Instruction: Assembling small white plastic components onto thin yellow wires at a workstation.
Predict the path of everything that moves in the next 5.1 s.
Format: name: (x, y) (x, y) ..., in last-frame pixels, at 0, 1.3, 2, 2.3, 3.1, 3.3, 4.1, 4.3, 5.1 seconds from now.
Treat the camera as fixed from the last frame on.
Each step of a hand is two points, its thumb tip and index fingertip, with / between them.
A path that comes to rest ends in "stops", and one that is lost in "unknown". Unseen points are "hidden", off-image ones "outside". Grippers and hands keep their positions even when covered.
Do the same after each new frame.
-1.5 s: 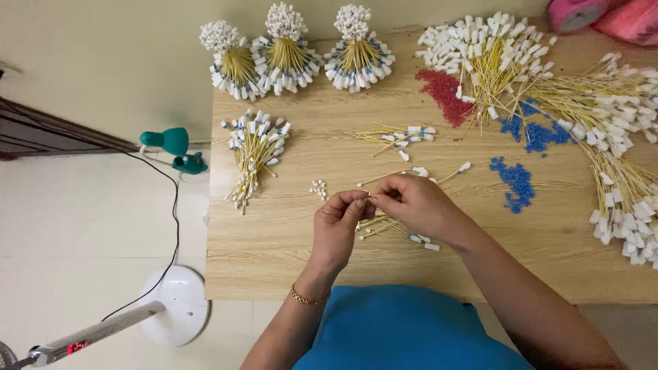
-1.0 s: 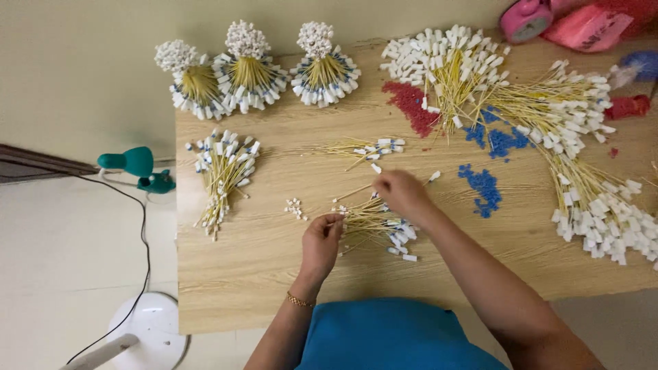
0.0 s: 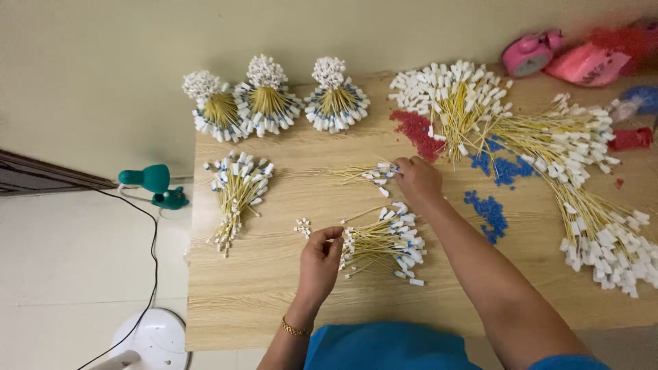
yellow wire with white and blue end: hidden (353, 232) (354, 232) (352, 229) (356, 235) (355, 249) (352, 232) (352, 234) (357, 241)
small white plastic connector: hidden hidden hidden hidden hidden hidden hidden (335, 231) (350, 240)
left hand: (341, 240)/(341, 232) (352, 239)/(354, 236) (343, 234)/(345, 234) (344, 232)/(347, 233) (348, 236)/(352, 237) (341, 244)/(346, 242) (325, 230)/(323, 229) (337, 235)/(336, 228) (344, 245)/(347, 236)
right hand: (397, 174)/(397, 163) (362, 241)/(362, 230) (364, 239)/(364, 233) (357, 236)/(357, 229) (362, 239)/(365, 236) (366, 249)/(368, 247) (360, 231)/(362, 235) (359, 236)/(363, 240) (364, 249)/(369, 247)

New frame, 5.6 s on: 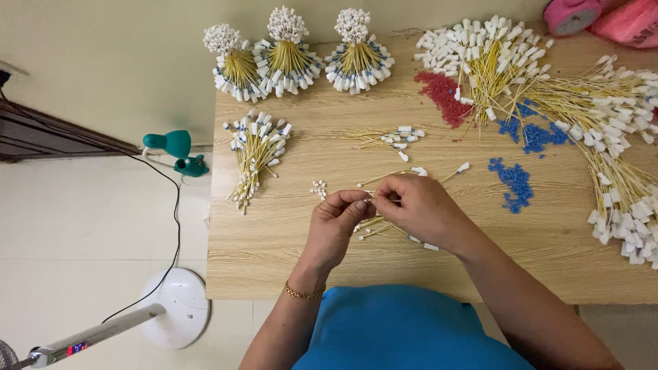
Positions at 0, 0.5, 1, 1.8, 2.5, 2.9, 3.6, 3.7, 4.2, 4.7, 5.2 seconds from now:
yellow wire with white and blue end: hidden hidden hidden (393, 172) (372, 188) (373, 189) (370, 192) (367, 193) (373, 218) (365, 206) (370, 201)
left hand: (361, 205)/(365, 197) (362, 201)/(366, 196) (359, 211)/(360, 205) (388, 176)/(385, 172) (363, 191)/(367, 190) (358, 192)/(363, 191) (358, 192)/(362, 193) (358, 194)/(361, 196) (322, 211)/(321, 208) (326, 204)/(322, 202) (357, 206)/(360, 198)
right hand: (377, 203)/(382, 201) (376, 200)/(382, 202) (406, 154)/(410, 157) (403, 171)/(404, 160) (379, 197)/(382, 188) (381, 195)/(382, 196) (378, 196)/(380, 196) (377, 196)/(376, 196) (380, 217)/(384, 219) (371, 207)/(375, 213) (378, 205)/(381, 209)

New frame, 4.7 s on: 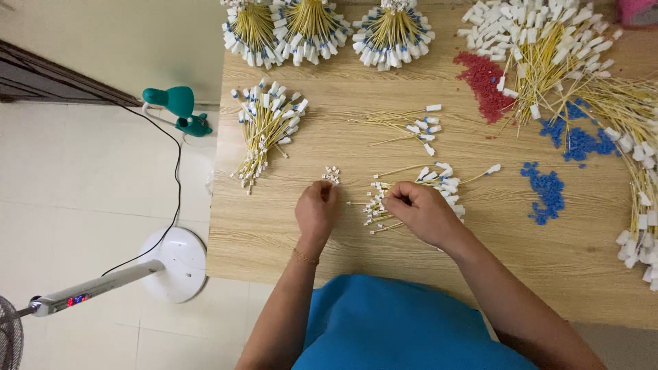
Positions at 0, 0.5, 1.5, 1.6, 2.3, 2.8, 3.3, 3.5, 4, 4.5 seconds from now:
yellow wire with white and blue end: (378, 199) (386, 199) (391, 206) (391, 206) (392, 205) (394, 206) (388, 200) hidden hidden hidden
left hand: (334, 188)/(330, 186) (371, 203)/(375, 193) (371, 205)/(381, 206) (372, 206)/(381, 207) (372, 206)/(380, 196) (376, 206)/(381, 200) (377, 204)/(382, 200) (369, 205)/(371, 200) (362, 198)/(360, 188) (400, 186)/(399, 183)
right hand: (385, 202)/(388, 208) (395, 205)/(398, 209) (400, 213)/(401, 214) (401, 213)/(400, 213) (400, 213)/(403, 214) (399, 214)/(407, 212) (393, 208)/(401, 209) (415, 170)/(418, 174) (426, 150)/(425, 140) (432, 184)/(428, 170)

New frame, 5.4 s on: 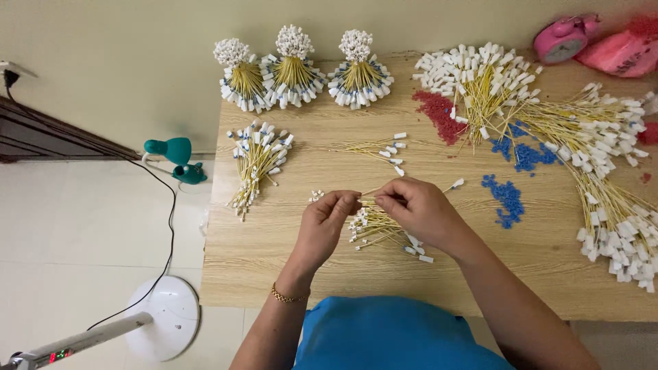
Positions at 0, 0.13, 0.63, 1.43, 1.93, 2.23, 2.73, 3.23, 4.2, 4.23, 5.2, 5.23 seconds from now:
yellow wire with white and blue end: (368, 197) (369, 196) (368, 198) (372, 211) (372, 208) (370, 206) (375, 212) (376, 213) (372, 213) (372, 213) hidden hidden
small white plastic connector: hidden hidden hidden hidden hidden (358, 202) (366, 211) (368, 212) (369, 212) (369, 212) hidden hidden
left hand: (352, 199)/(359, 197) (352, 199)/(360, 196) (357, 200)/(361, 201) (320, 208)/(319, 202) (335, 203)/(332, 200) (353, 207)/(356, 203) (358, 212)/(367, 208) (361, 212)/(371, 209) (361, 212)/(368, 212) (361, 211)/(367, 211) (373, 193)/(365, 173) (376, 192)/(369, 171)
right hand: (377, 202)/(379, 199) (378, 200)/(380, 200) (377, 203)/(374, 203) (379, 212)/(382, 217) (377, 210)/(382, 216) (378, 209)/(382, 214) (383, 218)/(388, 218) (383, 219)/(390, 217) (374, 215)/(387, 221) (374, 216)/(388, 222) (395, 189)/(398, 183) (394, 191)/(397, 182)

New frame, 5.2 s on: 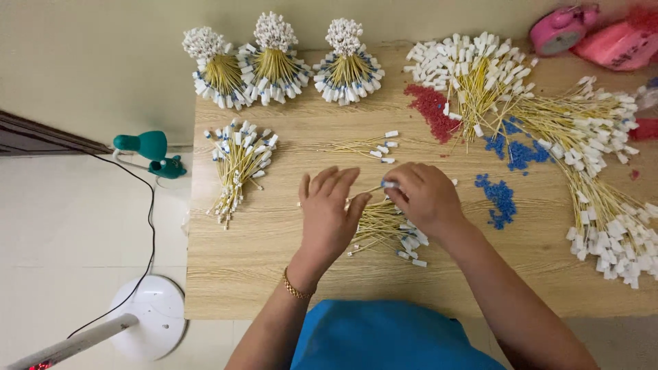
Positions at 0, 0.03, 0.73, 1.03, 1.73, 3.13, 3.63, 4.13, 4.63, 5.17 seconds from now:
yellow wire with white and blue end: (373, 189) (372, 192) (361, 203) (360, 205) (363, 205) (365, 204) (362, 208) (361, 208) (361, 217) (362, 213)
left hand: (366, 195)/(357, 173) (370, 195)/(362, 172) (354, 214)/(357, 217) (344, 204)/(352, 202) (348, 205)/(356, 205) (354, 206)/(359, 204) (354, 208)/(360, 214) (352, 210)/(358, 212) (350, 215)/(356, 223) (303, 204)/(301, 203)
right hand: (389, 188)/(393, 181) (388, 192)/(391, 183) (377, 221)/(381, 202) (368, 215)/(370, 209) (372, 207)/(370, 210) (374, 205)/(371, 208) (368, 213)/(373, 211) (369, 207)/(371, 213) (366, 216)/(372, 216) (368, 213)/(373, 218)

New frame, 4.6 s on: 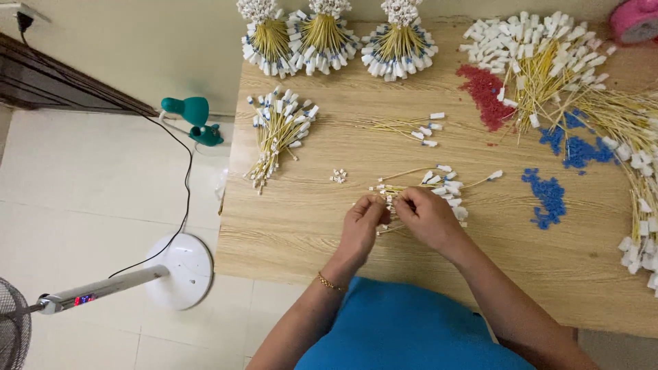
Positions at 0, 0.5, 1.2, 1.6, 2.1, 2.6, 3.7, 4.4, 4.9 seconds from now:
left hand: (380, 199)/(385, 209) (331, 185)/(330, 182) (375, 198)/(382, 193) (382, 202)/(391, 195) (384, 204)/(391, 195) (385, 205)/(392, 197) (385, 200)/(391, 196) (381, 195)/(386, 191) (385, 201)/(389, 199)
right hand: (397, 202)/(403, 202) (399, 198)/(404, 205) (408, 205)/(414, 211) (410, 206)/(417, 206) (412, 204)/(417, 207) (410, 204)/(417, 208) (407, 203)/(403, 205) (397, 198)/(394, 202) (397, 199)/(404, 206)

